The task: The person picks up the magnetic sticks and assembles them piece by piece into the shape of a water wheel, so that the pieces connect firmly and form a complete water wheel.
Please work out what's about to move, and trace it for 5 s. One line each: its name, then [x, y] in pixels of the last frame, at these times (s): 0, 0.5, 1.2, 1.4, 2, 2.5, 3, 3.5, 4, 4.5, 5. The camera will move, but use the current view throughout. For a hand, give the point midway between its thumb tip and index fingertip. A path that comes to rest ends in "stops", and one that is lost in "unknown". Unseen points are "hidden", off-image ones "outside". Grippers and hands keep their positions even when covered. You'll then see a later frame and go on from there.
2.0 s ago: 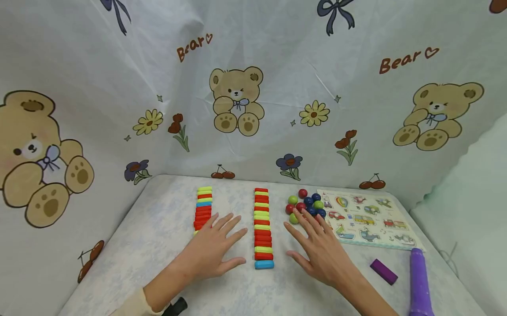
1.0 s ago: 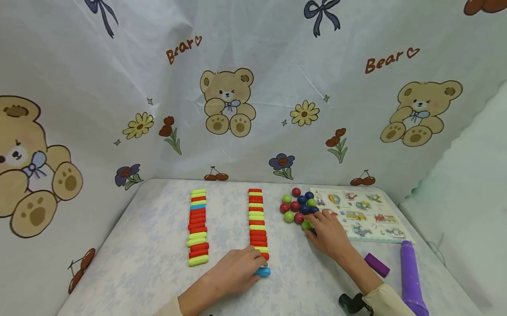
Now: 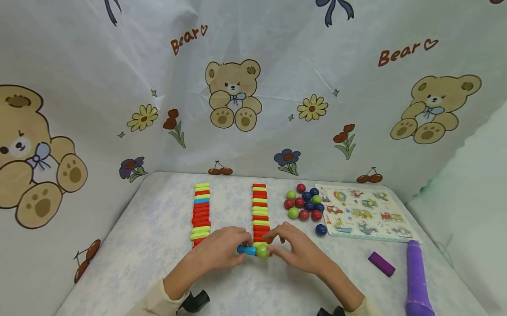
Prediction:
green magnetic ball: [262, 251] [252, 272] [252, 276] [254, 281] [257, 280] [257, 280] [257, 280] [260, 274] [261, 272] stops
light blue magnetic stick: [247, 250] [243, 259] [243, 263] [243, 269] [244, 277] [239, 279] [240, 285] [247, 287] [251, 289] [257, 290] [262, 288]
red magnetic stick: [264, 255] [262, 257] [259, 261] [258, 263] [253, 262] [251, 264] [248, 268] [249, 268] [249, 270] [244, 275] [247, 277]
yellow-green magnetic stick: [259, 245] [259, 245] [259, 245] [262, 246] [268, 254] [264, 265] [260, 261] [256, 256] [254, 258] [251, 260] [248, 262]
red magnetic stick: [260, 240] [260, 240] [260, 240] [260, 240] [260, 240] [260, 240] [260, 240] [270, 248] [268, 258] [263, 254] [257, 252]
red magnetic stick: [260, 233] [260, 233] [260, 233] [260, 233] [260, 233] [260, 233] [260, 233] [260, 233] [260, 233] [261, 234] [270, 240]
left hand: [251, 256] [246, 264] [246, 269] [245, 274] [247, 279] [254, 269] [250, 272] [251, 272] [252, 272] [253, 265] [249, 268]
right hand: [268, 248] [266, 261] [262, 261] [267, 253] [273, 257] [266, 267] [269, 248] [275, 250] [271, 260] [268, 248] [275, 245]

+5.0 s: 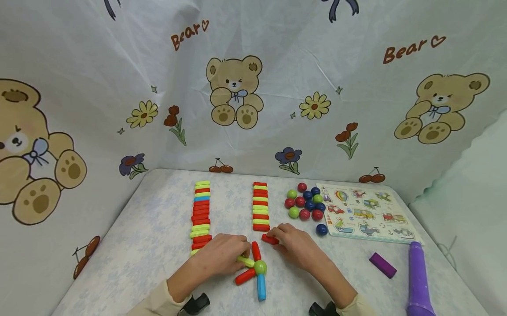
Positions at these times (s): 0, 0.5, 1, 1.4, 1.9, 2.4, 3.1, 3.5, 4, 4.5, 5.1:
light blue magnetic stick: [261, 287] [264, 286] [267, 283] [270, 278] [272, 274] [272, 273] [270, 274] [265, 278] [260, 282] [262, 282] [265, 281]
red magnetic stick: [246, 276] [247, 279] [248, 283] [251, 283] [255, 283] [256, 284] [252, 282] [247, 280] [242, 276] [243, 278] [245, 282]
yellow-green magnetic stick: [246, 262] [245, 263] [241, 268] [241, 271] [243, 273] [243, 275] hidden hidden hidden hidden hidden
red magnetic stick: [256, 251] [252, 251] [250, 257] [246, 257] [245, 258] [247, 259] hidden hidden hidden hidden hidden
red magnetic stick: [270, 240] [267, 253] [263, 251] [258, 247] [256, 246] [256, 243] [257, 244] [260, 246] stops
red magnetic stick: [261, 227] [261, 227] [260, 227] [271, 237] [267, 249] [266, 251] [270, 254] [271, 259] [272, 265] [273, 265] [271, 260]
dark blue magnetic ball: [322, 229] [322, 229] [322, 229] [322, 229] [322, 229] [322, 229] [321, 229] [321, 229] [283, 236] [274, 237] [268, 237]
left hand: [248, 267] [248, 269] [252, 260] [249, 262] [247, 263] [260, 267] [262, 269] stops
right hand: [275, 245] [272, 253] [272, 240] [276, 241] [273, 250] [272, 252] [296, 236] [323, 234] [287, 239] [277, 240] [301, 217]

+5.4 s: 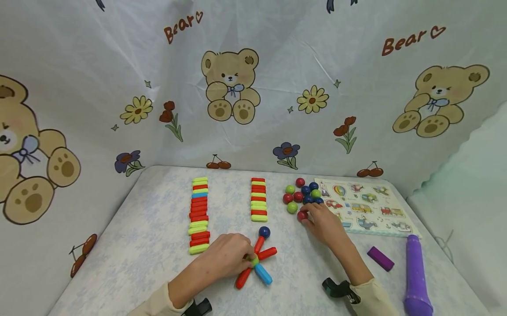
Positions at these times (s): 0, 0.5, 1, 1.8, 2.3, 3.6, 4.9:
light blue magnetic stick: [263, 274] [265, 272] [272, 270] [271, 266] [272, 264] [269, 260] [264, 251]
red magnetic stick: [243, 277] [245, 279] [256, 284] [259, 283] [260, 283] [262, 278] [270, 261]
yellow-green magnetic stick: hidden hidden [242, 277] [243, 281] [245, 281] [247, 281] [264, 277]
red magnetic stick: [268, 254] [267, 251] [268, 249] [263, 249] [263, 249] [260, 246] hidden
dark blue magnetic ball: [264, 232] [260, 230] [256, 232] [247, 233] [246, 233] [241, 232] hidden
red magnetic ball: [302, 216] [282, 240] [276, 238] [270, 237] [268, 236] [264, 234] [244, 231]
green magnetic ball: [292, 207] [292, 207] [292, 207] [294, 210] [288, 224] [286, 257] [275, 240]
right hand: [305, 218] [285, 243] [281, 240] [298, 217] [288, 225] [288, 260] [316, 218]

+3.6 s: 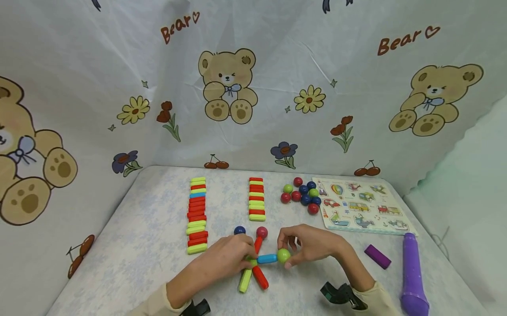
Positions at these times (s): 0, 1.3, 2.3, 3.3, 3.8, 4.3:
light blue magnetic stick: [267, 259] [262, 250] [258, 245] [257, 242] [253, 240] hidden
red magnetic stick: [260, 277] [268, 260] [266, 254] [268, 249] [265, 247] [261, 244]
yellow-green magnetic stick: [246, 280] [262, 276] [265, 269] [271, 263] [271, 261] [269, 257]
red magnetic stick: hidden [244, 280] [251, 279] [261, 277] [265, 277] [267, 274]
dark blue magnetic ball: [239, 231] hidden hidden [227, 286] [232, 292] [239, 297]
red magnetic ball: [261, 233] [242, 230] [234, 232] [229, 239] [224, 245] hidden
green magnetic ball: [284, 255] [272, 239] [264, 233] [258, 229] [252, 230] [244, 231]
red magnetic ball: [313, 208] [314, 215] [280, 248] [278, 239] [272, 236] [265, 233]
dark blue magnetic ball: [316, 201] [316, 201] [316, 201] [316, 201] [315, 202] [309, 212]
right hand: [286, 259] [314, 217] [284, 250] [281, 242] [312, 205] [313, 213]

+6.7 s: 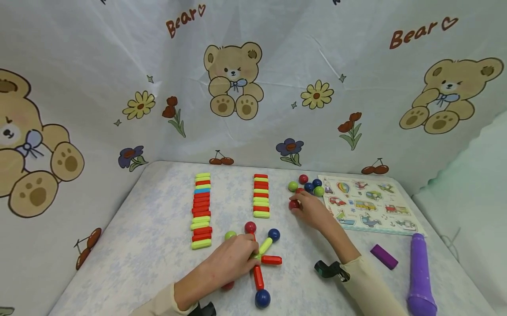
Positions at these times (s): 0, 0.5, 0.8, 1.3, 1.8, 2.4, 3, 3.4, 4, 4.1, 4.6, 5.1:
red magnetic stick: [252, 235] [252, 236] [252, 237] [252, 240] [253, 240] [253, 242] [253, 244] [254, 245] [255, 242] [255, 243] stops
yellow-green magnetic stick: [265, 246] [266, 243] [265, 242] [265, 242] [266, 242] [268, 245] [268, 245] [268, 247] [270, 250] [270, 251] [271, 257] [271, 257]
red magnetic stick: [272, 260] [272, 257] [273, 255] [274, 257] [274, 257] [274, 257] [274, 257] [274, 259] [273, 263] [273, 264] [271, 270] [271, 271]
dark blue magnetic ball: [262, 298] [266, 296] [271, 293] [271, 293] [272, 294] [271, 294] [271, 294] [270, 296] [264, 300] [261, 300] [251, 303] [251, 303]
red magnetic ball: [227, 285] [229, 286] [234, 285] [234, 284] [234, 285] [234, 285] [234, 286] [232, 287] [228, 282] [227, 281] [223, 275] [222, 275]
red magnetic ball: [250, 227] [249, 227] [248, 227] [248, 227] [249, 227] hidden hidden hidden [253, 228] [254, 228] [260, 231] [261, 231]
dark blue magnetic ball: [274, 234] [273, 232] [272, 230] [272, 229] [273, 230] [277, 233] [278, 234] [279, 236] [282, 240] [283, 243] [286, 250] [286, 251]
red magnetic ball: [293, 205] [291, 247] [289, 253] [290, 255] [290, 256] [290, 256] [289, 256] [290, 259] [290, 265] [289, 267] [287, 279] [287, 279]
yellow-green magnetic stick: [201, 244] [201, 244] [201, 244] [206, 242] [205, 246] [260, 222] [264, 228] [266, 233] [268, 235] [269, 236] [272, 241] [273, 242]
red magnetic stick: [201, 237] [201, 237] [201, 237] [201, 237] [201, 237] [201, 237] [201, 237] [201, 237] [204, 237] [205, 237] [207, 237] [246, 225]
left hand: [263, 264] [265, 263] [266, 261] [210, 244] [208, 251] [262, 226] [265, 230] [267, 235] [229, 229] [217, 233] [208, 243] [246, 229]
right hand: [294, 207] [293, 252] [291, 257] [290, 255] [278, 233] [281, 236] [280, 238] [281, 240] [283, 245] [284, 247] [287, 255] [287, 255]

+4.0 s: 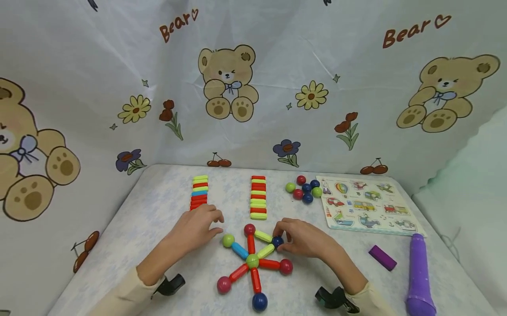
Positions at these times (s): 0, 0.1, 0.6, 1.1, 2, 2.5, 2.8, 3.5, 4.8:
light blue magnetic stick: [240, 250] [240, 250] [242, 249] [242, 249] [240, 254] [241, 252] [242, 249] [250, 246] [252, 249]
red magnetic stick: [251, 244] [252, 244] [254, 246] [254, 246] [253, 248] [255, 247] [258, 248] [267, 251] [266, 256]
yellow-green magnetic stick: [266, 251] [267, 252] [267, 258] [267, 258] [266, 260] [266, 261] [268, 262] [271, 268] [268, 276]
red magnetic stick: [269, 264] [269, 265] [267, 272] [267, 272] [266, 274] [265, 275] [266, 276] [263, 280] [258, 286]
red magnetic stick: [256, 281] [254, 281] [249, 283] [249, 283] [247, 285] [244, 282] [245, 282] [243, 276] [237, 276]
red magnetic stick: [238, 272] [237, 272] [235, 270] [234, 270] [233, 271] [233, 267] [234, 266] [238, 258] [238, 259]
dark blue magnetic ball: [260, 302] [257, 302] [247, 306] [247, 305] [243, 306] [239, 303] [238, 302] [229, 291] [222, 289]
red magnetic ball: [224, 284] [222, 283] [218, 277] [218, 277] [216, 277] [216, 271] [217, 267] [222, 253] hidden
green magnetic ball: [228, 241] [229, 239] [233, 236] [236, 237] hidden hidden [236, 237] [247, 231] [251, 233]
red magnetic ball: [250, 230] [251, 229] [256, 232] [257, 232] [257, 233] [259, 233] [263, 234] [276, 241] [278, 248]
dark blue magnetic ball: [277, 241] [278, 244] [281, 251] [281, 253] [280, 254] [282, 258] [284, 260] [288, 275] [284, 285]
red magnetic ball: [286, 267] [286, 269] [283, 280] [283, 281] [281, 283] [279, 286] [279, 288] [273, 299] [264, 306]
yellow-green magnetic stick: [264, 236] [265, 237] [268, 242] [269, 243] [268, 244] [271, 246] [273, 247] [281, 257] [280, 267]
red magnetic stick: [198, 238] [198, 238] [201, 239] [238, 226] [243, 234] [247, 235] [248, 236] [261, 236] [264, 241]
red magnetic stick: [198, 232] [198, 232] [198, 232] [198, 232] [198, 232] [198, 232] [198, 233] [198, 233] [235, 235]
left hand: [225, 231] [213, 235] [204, 245] [242, 230] [247, 238] [251, 238] [241, 232] [201, 238] [238, 240]
right hand: [280, 247] [280, 248] [283, 257] [283, 257] [282, 259] [269, 241] [268, 238] [280, 244] [281, 252]

